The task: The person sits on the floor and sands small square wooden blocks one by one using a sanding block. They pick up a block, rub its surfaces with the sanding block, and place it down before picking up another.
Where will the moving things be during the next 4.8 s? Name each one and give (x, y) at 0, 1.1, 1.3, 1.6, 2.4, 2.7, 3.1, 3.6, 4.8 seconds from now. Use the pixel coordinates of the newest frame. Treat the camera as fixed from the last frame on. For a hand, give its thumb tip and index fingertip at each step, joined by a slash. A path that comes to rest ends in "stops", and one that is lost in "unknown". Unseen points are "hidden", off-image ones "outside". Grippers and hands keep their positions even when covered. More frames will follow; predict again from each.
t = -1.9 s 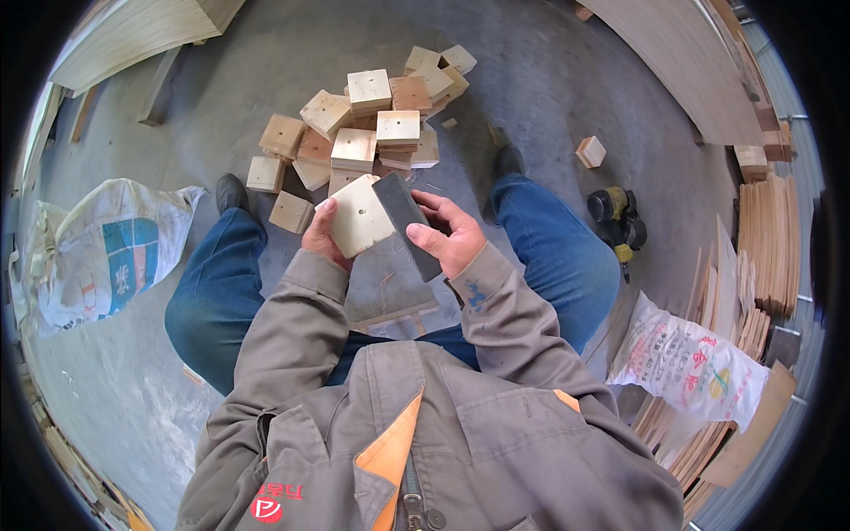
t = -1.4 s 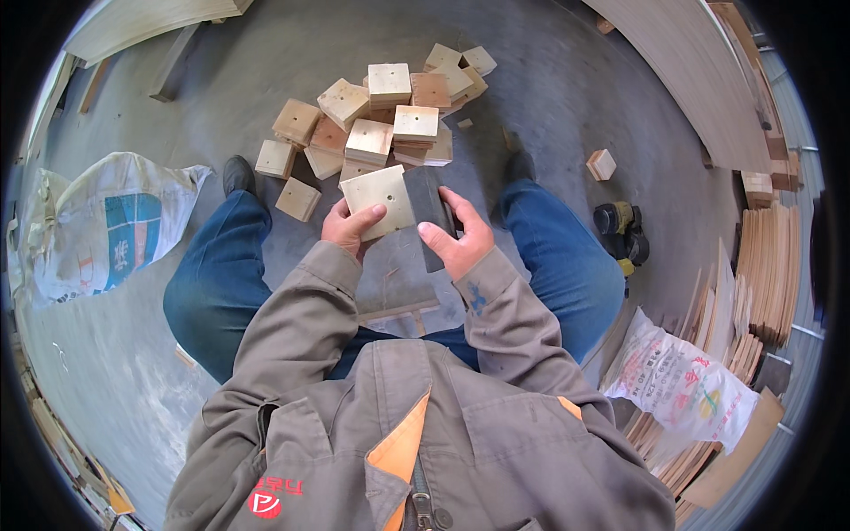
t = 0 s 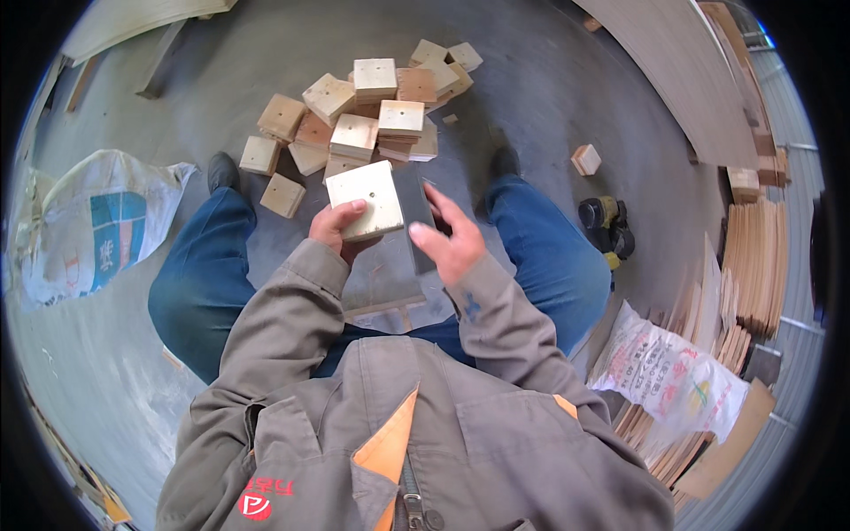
pale square wooden block: (365, 202) (366, 202) (379, 208) (357, 200) (361, 199) (393, 220) (365, 203) (363, 201) (373, 204)
dark gray sanding block: (416, 218) (419, 201) (430, 178) (414, 214) (419, 242) (433, 169) (416, 226) (418, 247) (437, 197)
left hand: (359, 203)/(366, 192) (353, 207)/(369, 187) (361, 211)/(384, 186) (342, 206)/(362, 187) (350, 199)/(362, 187) (380, 222)/(395, 207) (357, 203)/(369, 197) (355, 200)/(367, 195) (354, 201)/(366, 184)
right hand: (415, 230)/(422, 188) (417, 209)/(429, 176) (427, 186)/(439, 157) (413, 224)/(423, 187) (418, 259)/(427, 213) (430, 180)/(440, 150) (415, 242)/(425, 198) (417, 262)/(427, 217) (442, 200)/(442, 172)

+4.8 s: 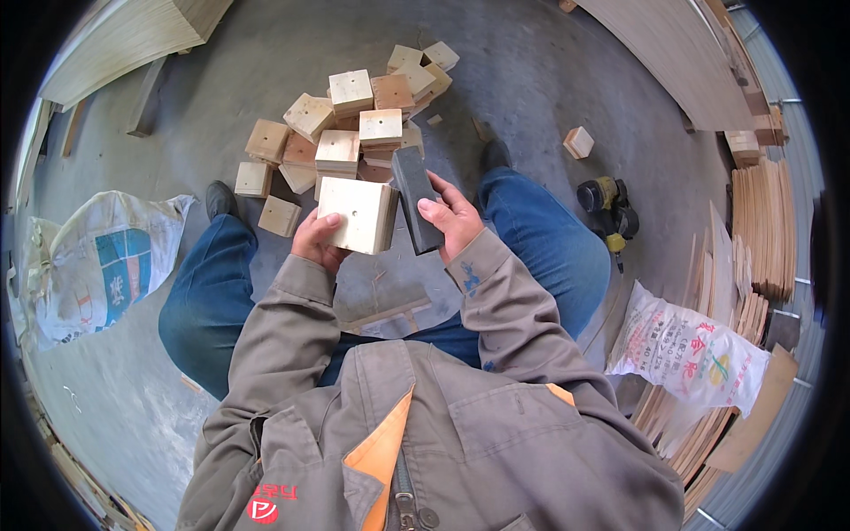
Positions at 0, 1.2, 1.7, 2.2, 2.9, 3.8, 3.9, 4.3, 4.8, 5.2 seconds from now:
pale square wooden block: (356, 215) (332, 206) (343, 208) (345, 210) (349, 207) (366, 218) (367, 222) (367, 220) (369, 223) (354, 212)
dark gray sanding block: (417, 200) (378, 207) (407, 204) (405, 216) (430, 201) (402, 194) (398, 186) (404, 196) (403, 196) (406, 231)
left hand: (336, 215)/(348, 196) (307, 206)/(331, 197) (314, 208)/(335, 193) (315, 211)/(345, 191) (310, 220)/(349, 190) (367, 226)/(349, 197) (368, 228)/(349, 195) (368, 228)/(349, 197) (367, 230)/(347, 197) (353, 219)/(337, 194)
right hand: (421, 203)/(421, 175) (379, 242)/(389, 190) (405, 231)/(418, 176) (410, 236)/(412, 185) (430, 216)/(439, 175) (402, 196)/(404, 170) (399, 185)/(399, 161) (403, 199)/(406, 170) (402, 200)/(406, 169) (406, 237)/(411, 200)

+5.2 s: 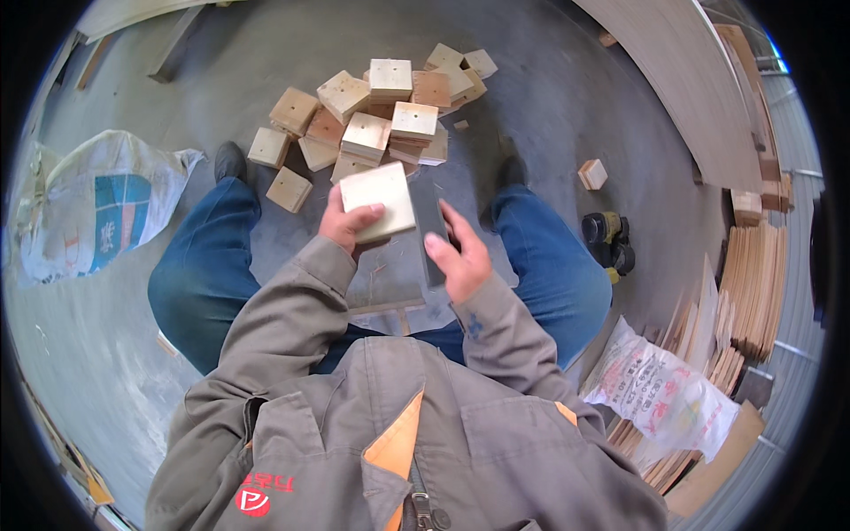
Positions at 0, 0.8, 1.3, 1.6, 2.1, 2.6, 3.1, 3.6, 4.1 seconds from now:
pale square wooden block: (377, 202) (413, 236) (392, 219) (376, 210) (375, 211) (378, 216) (383, 215) (398, 218) (377, 207)
dark gray sanding block: (429, 231) (459, 153) (435, 206) (431, 233) (423, 212) (427, 203) (428, 191) (451, 156) (426, 230)
left hand: (377, 208)/(362, 180) (409, 245)/(402, 191) (397, 226)/(374, 187) (379, 208)/(354, 181) (378, 207)/(353, 182) (381, 211)/(359, 182) (384, 208)/(363, 180) (389, 215)/(377, 180) (364, 201)/(355, 175)
right hand: (430, 237)/(438, 201) (458, 149)/(466, 133) (429, 219)/(452, 179) (417, 252)/(439, 206) (410, 243)/(424, 196) (414, 228)/(431, 182) (416, 218)/(432, 174) (444, 164)/(467, 133) (423, 241)/(438, 201)

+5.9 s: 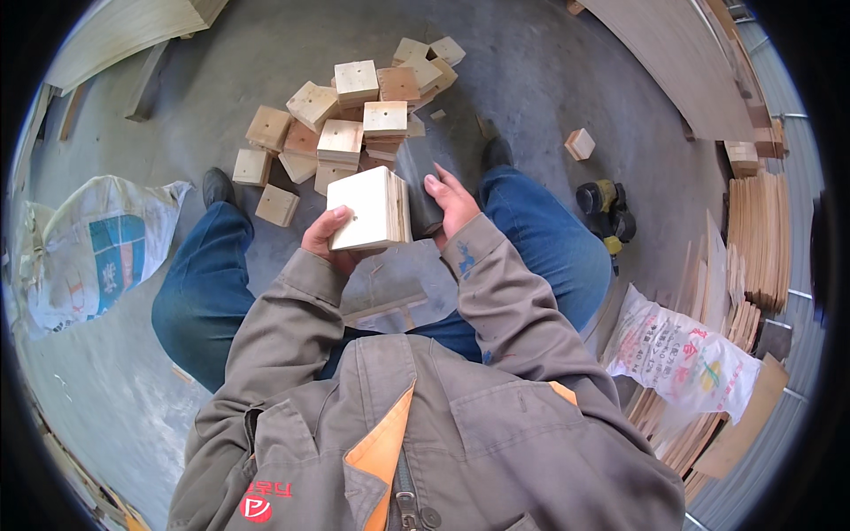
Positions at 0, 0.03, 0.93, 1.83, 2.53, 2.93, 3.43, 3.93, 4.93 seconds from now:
pale square wooden block: (368, 210) (366, 209) (349, 200) (339, 193) (372, 218) (374, 212) (341, 207) (336, 198) (367, 218)
dark gray sanding block: (421, 190) (416, 185) (408, 217) (402, 226) (445, 182) (432, 192) (402, 210) (411, 200) (411, 180)
left hand: (340, 208)/(363, 190) (337, 206)/(361, 191) (327, 200)/(338, 187) (312, 191)/(330, 179) (347, 214)/(367, 198) (354, 225)/(364, 183) (301, 187)/(328, 175) (316, 195)/(329, 184) (339, 214)/(361, 191)
right hand: (429, 175)/(425, 161) (425, 176)/(420, 162) (410, 212)/(408, 191) (408, 224)/(404, 205) (461, 174)/(450, 163) (446, 184)/(437, 168) (407, 216)/(401, 184) (415, 199)/(414, 174) (418, 182)/(412, 162)

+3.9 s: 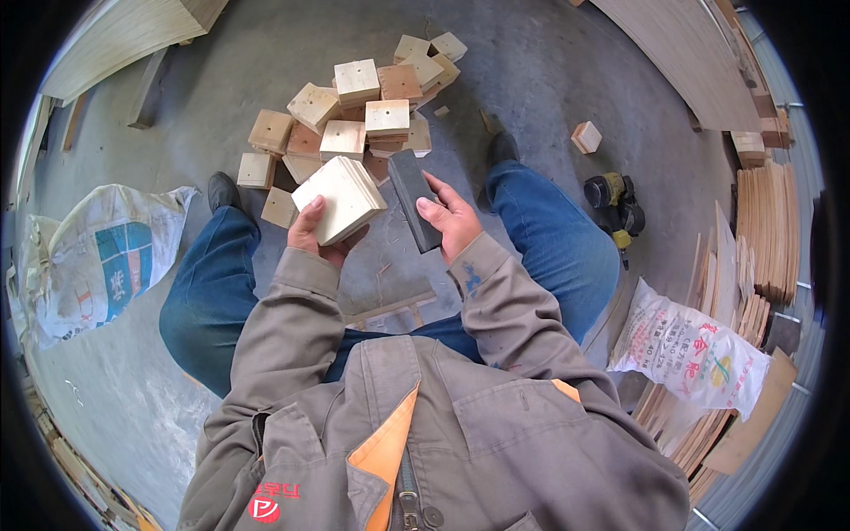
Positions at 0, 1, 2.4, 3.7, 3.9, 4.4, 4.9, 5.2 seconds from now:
pale square wooden block: (340, 200) (371, 220) (384, 226) (348, 207) (373, 224) (362, 216) (357, 212) (382, 229)
dark gray sanding block: (416, 200) (415, 180) (421, 183) (409, 238) (415, 193) (408, 219) (415, 248) (419, 180)
left hand: (319, 199)/(333, 186) (342, 217)/(365, 193) (366, 222)/(382, 204) (328, 199)/(348, 188) (357, 214)/(377, 203) (344, 205)/(364, 198) (340, 202)/(361, 194) (365, 214)/(384, 204)
right hand: (420, 200)/(418, 174) (422, 183)/(416, 162) (416, 183)/(422, 157) (408, 254)/(417, 204) (411, 205)/(426, 164) (408, 235)/(418, 185) (413, 263)/(423, 212) (416, 191)/(428, 153)

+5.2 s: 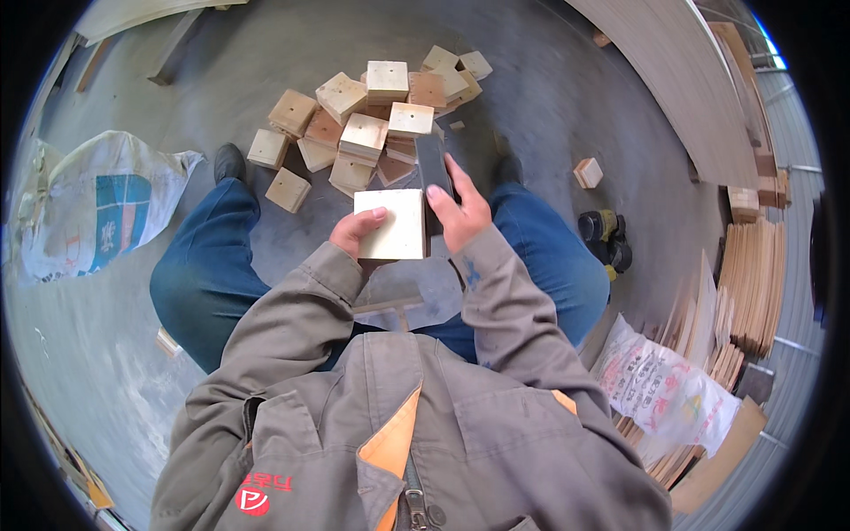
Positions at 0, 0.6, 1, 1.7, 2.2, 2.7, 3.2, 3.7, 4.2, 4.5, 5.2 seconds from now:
pale square wooden block: (390, 224) (382, 211) (393, 217) (392, 213) (398, 218) (394, 217) (386, 211) (370, 192) (354, 189) (352, 178) (349, 176)
dark gray sanding block: (434, 183) (424, 199) (430, 192) (435, 209) (436, 205) (437, 185) (443, 203) (450, 197) (403, 188) (443, 191) (456, 187)
left hand: (378, 206)/(395, 202) (369, 196)/(383, 195) (382, 203)/(394, 203) (383, 199)/(389, 199) (391, 203)/(392, 202) (384, 204)/(396, 202) (365, 211)/(389, 188) (349, 186)/(357, 183) (336, 176)/(354, 178) (318, 170)/(348, 174) (325, 172)/(345, 175)
right hand: (432, 193)/(446, 160) (424, 207)/(431, 175) (428, 193)/(436, 166) (432, 210)/(435, 184) (437, 205)/(440, 183) (432, 184)/(441, 162) (445, 196)/(454, 179) (450, 194)/(457, 175) (392, 227)/(415, 176) (423, 217)/(457, 173) (440, 201)/(475, 168)

